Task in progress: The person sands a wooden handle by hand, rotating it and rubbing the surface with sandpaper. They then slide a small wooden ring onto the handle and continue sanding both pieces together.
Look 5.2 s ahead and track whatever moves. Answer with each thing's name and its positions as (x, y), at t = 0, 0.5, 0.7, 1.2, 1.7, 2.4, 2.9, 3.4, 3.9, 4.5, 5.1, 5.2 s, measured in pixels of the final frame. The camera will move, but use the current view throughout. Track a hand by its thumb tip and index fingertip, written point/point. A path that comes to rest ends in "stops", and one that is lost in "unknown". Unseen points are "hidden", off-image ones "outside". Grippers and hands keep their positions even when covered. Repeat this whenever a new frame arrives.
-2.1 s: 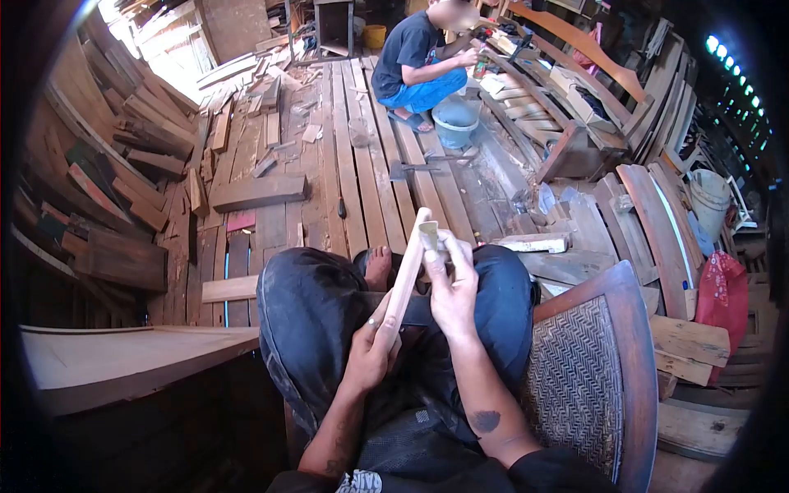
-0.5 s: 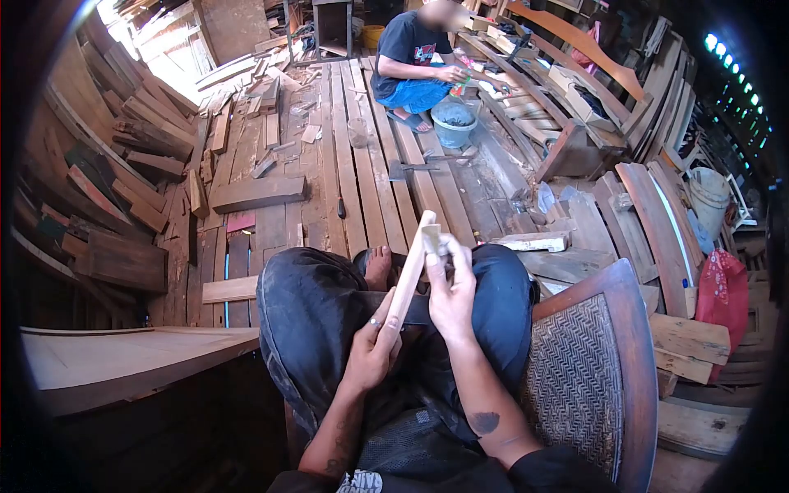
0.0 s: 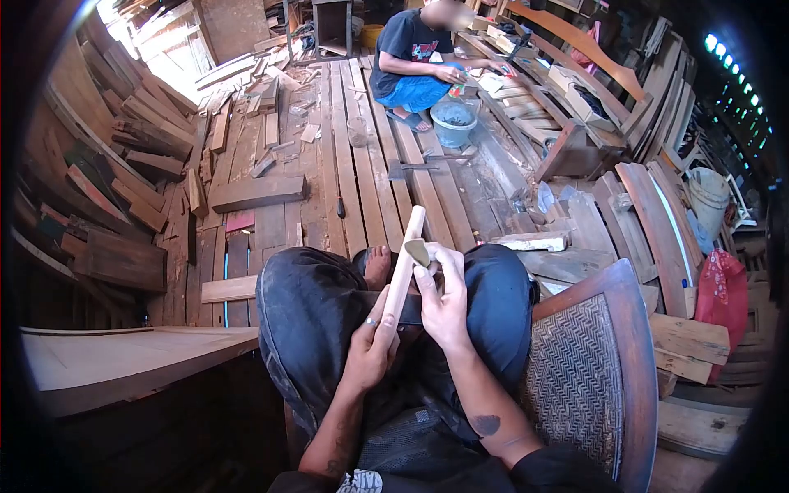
folded piece of sandpaper: (418, 253) (433, 235) (407, 259) (427, 235) (410, 255) (433, 233) (411, 249) (452, 224) (432, 237) (432, 239) (429, 244) (424, 247)
right hand: (420, 268)/(427, 249) (432, 253)/(437, 236) (415, 270)/(417, 251) (427, 257)/(434, 239) (416, 270)/(423, 249) (430, 252)/(437, 233) (420, 263)/(422, 245) (448, 243)/(456, 228) (428, 257)/(435, 237) (425, 263)/(434, 238) (422, 264)/(434, 237) (418, 267)/(431, 238)

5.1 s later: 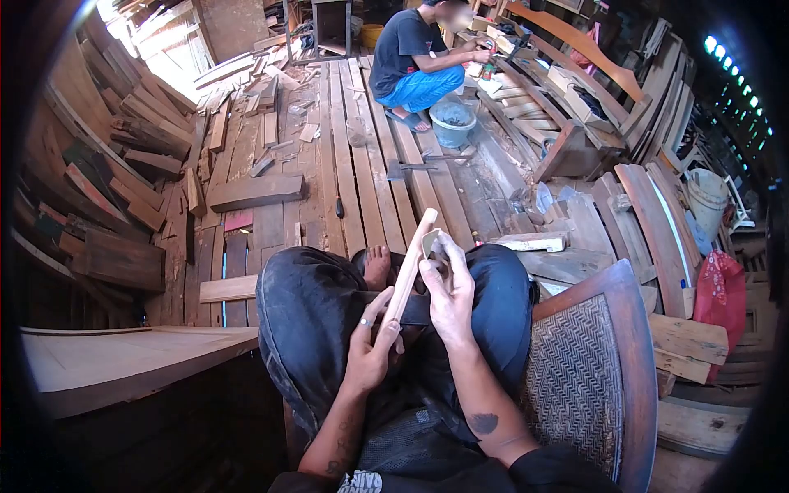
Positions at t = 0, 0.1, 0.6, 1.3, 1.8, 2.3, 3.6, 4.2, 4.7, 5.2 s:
folded piece of sandpaper: (430, 244) (425, 248) (427, 247) (439, 238) (409, 255) (435, 241) (412, 253) (425, 244) (414, 256) (415, 251)
right hand: (423, 264)/(435, 237) (419, 267)/(432, 238) (418, 268)/(428, 240) (428, 259)/(437, 239) (408, 276)/(417, 246) (426, 261)/(438, 235) (410, 275)/(415, 248) (412, 269)/(419, 242) (409, 278)/(411, 252) (417, 268)/(419, 245)

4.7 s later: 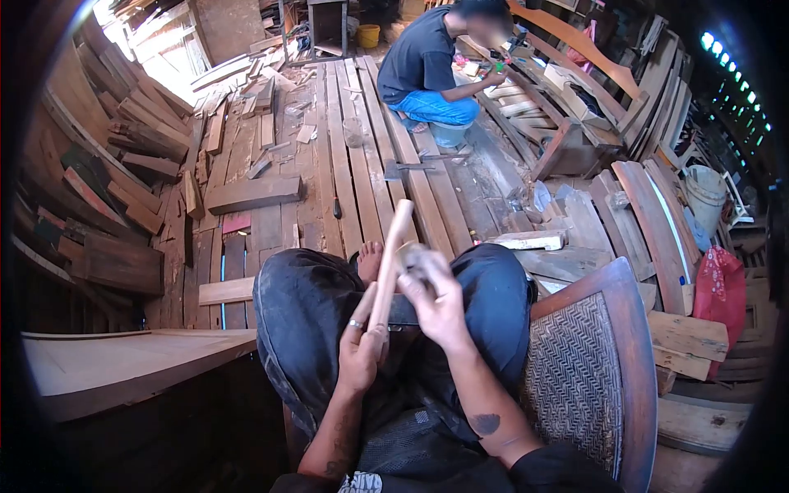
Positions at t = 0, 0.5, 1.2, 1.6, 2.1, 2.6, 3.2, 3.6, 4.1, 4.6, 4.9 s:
folded piece of sandpaper: (409, 256) (410, 251) (407, 256) (412, 252) (435, 231) (417, 248) (424, 237) (414, 250) (417, 254) (425, 235) (426, 236)
left hand: (378, 327)/(371, 287) (384, 326)/(378, 289) (384, 328)/(377, 291) (384, 329)/(379, 294) (391, 329)/(388, 295) (386, 327)/(382, 294) (388, 328)/(384, 293) (383, 328)/(378, 292) (386, 328)/(379, 293) (382, 329)/(374, 288) (382, 329)/(375, 287)
right hand: (404, 278)/(407, 252) (413, 268)/(415, 245) (408, 272)/(415, 246) (404, 276)/(415, 244) (422, 253)/(434, 226) (406, 273)/(417, 241) (415, 259)/(430, 230) (405, 273)/(416, 238) (408, 277)/(420, 243) (414, 258)/(424, 228) (416, 258)/(424, 231)

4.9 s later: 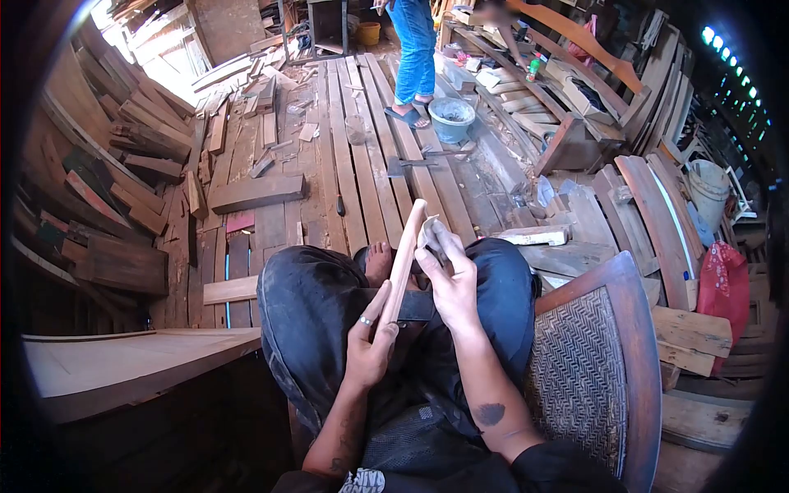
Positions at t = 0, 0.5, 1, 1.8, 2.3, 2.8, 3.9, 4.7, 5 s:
pale wooden handle: (399, 271) (389, 272) (387, 263) (398, 202) (410, 209) (373, 186) (385, 190) (352, 190) (419, 218)
folded piece of sandpaper: (429, 232) (411, 247) (398, 246) (417, 177) (439, 152) (386, 189) (400, 190) (359, 220) (465, 158)
left hand: (386, 325)/(379, 284) (381, 325)/(373, 284) (374, 299)/(376, 269) (380, 224)/(384, 202) (391, 237)/(396, 215) (362, 219)/(361, 195) (373, 226)/(374, 196) (339, 216)/(341, 190) (398, 248)/(403, 215)
right hand: (419, 254)/(428, 227) (411, 266)/(414, 238) (407, 271)/(402, 232) (414, 204)/(416, 168) (430, 175)/(441, 145) (385, 219)/(384, 179) (397, 220)/(398, 180) (369, 244)/(364, 207) (449, 184)/(464, 152)

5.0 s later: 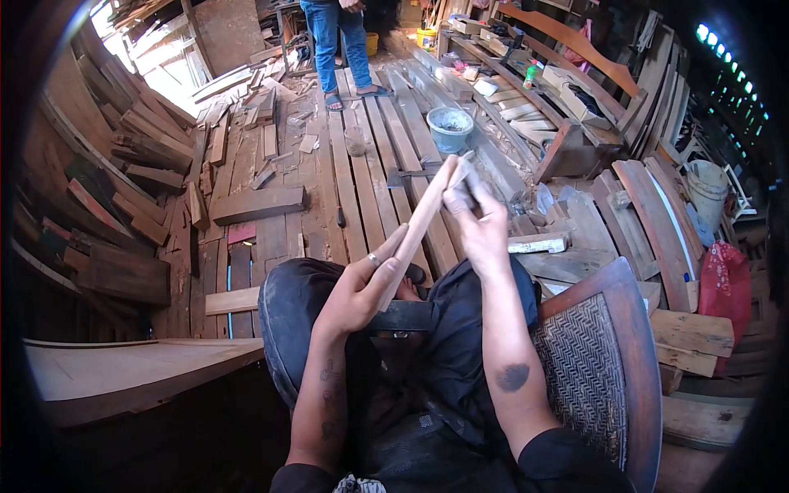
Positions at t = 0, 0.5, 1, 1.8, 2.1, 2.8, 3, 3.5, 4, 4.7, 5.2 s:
pale wooden handle: (415, 230) (379, 206) (351, 205) (377, 213) (389, 220) (350, 220) (384, 227) (367, 211) (361, 207) (378, 214) (369, 219)
folded piece of sandpaper: (460, 170) (395, 208) (354, 247) (388, 211) (401, 200) (352, 254) (399, 204) (381, 220) (368, 228) (393, 203) (375, 222)
left hand: (395, 260)/(400, 228) (362, 243)/(364, 216) (338, 237)/(341, 212) (360, 244)/(366, 220) (375, 248)/(380, 220) (343, 237)/(349, 214) (370, 248)/(376, 224) (357, 238)/(361, 215) (353, 232)/(357, 210) (368, 240)/(370, 215) (361, 243)/(364, 222)
right hand: (445, 196)/(459, 164) (387, 235)/(392, 192) (366, 268)/(358, 229) (385, 243)/(382, 205) (403, 227)/(407, 190) (368, 273)/(359, 237) (395, 231)/(402, 196) (375, 243)/(379, 207) (370, 250)/(372, 213) (386, 230)/(393, 198) (379, 246)/(380, 214)

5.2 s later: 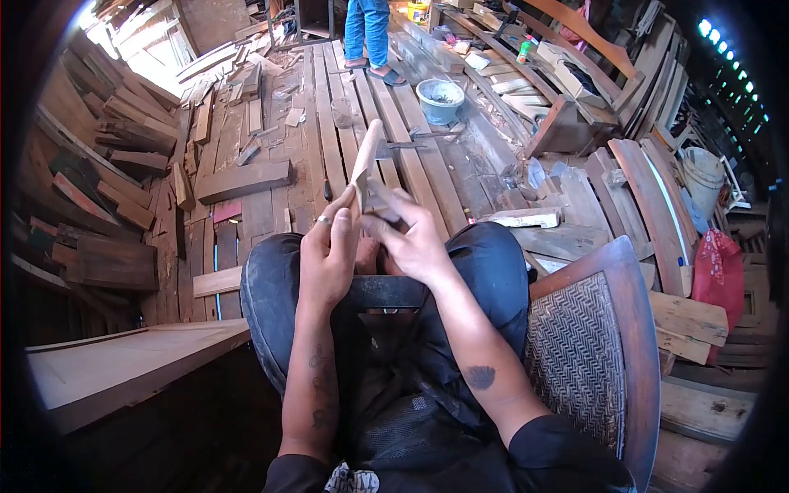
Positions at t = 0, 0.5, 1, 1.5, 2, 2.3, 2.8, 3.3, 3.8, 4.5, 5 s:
pale wooden handle: (356, 189) (372, 183) (377, 193) (399, 202) (422, 206) (409, 195) (377, 182) (394, 207) (392, 207) (369, 192) (373, 192)
folded piece of sandpaper: (362, 192) (376, 190) (384, 183) (412, 168) (473, 148) (448, 158) (376, 195) (413, 168) (418, 173) (362, 207) (368, 200)
left hand: (348, 214)/(351, 192) (357, 217)/(361, 189) (363, 220)/(369, 198) (376, 231)/(387, 205) (399, 254)/(403, 219) (389, 248)/(384, 212) (359, 229)/(363, 200) (373, 238)/(382, 207) (373, 237)/(385, 207) (357, 227)/(366, 208) (357, 212)/(367, 220)
right hand: (367, 217)/(368, 184) (378, 217)/(384, 173) (388, 213)/(395, 170) (410, 199)/(421, 158) (455, 171)/(471, 144) (433, 182)/(450, 152) (376, 221)/(387, 178) (416, 190)/(425, 159) (415, 193)/(423, 161) (369, 231)/(370, 189) (372, 228)/(375, 186)

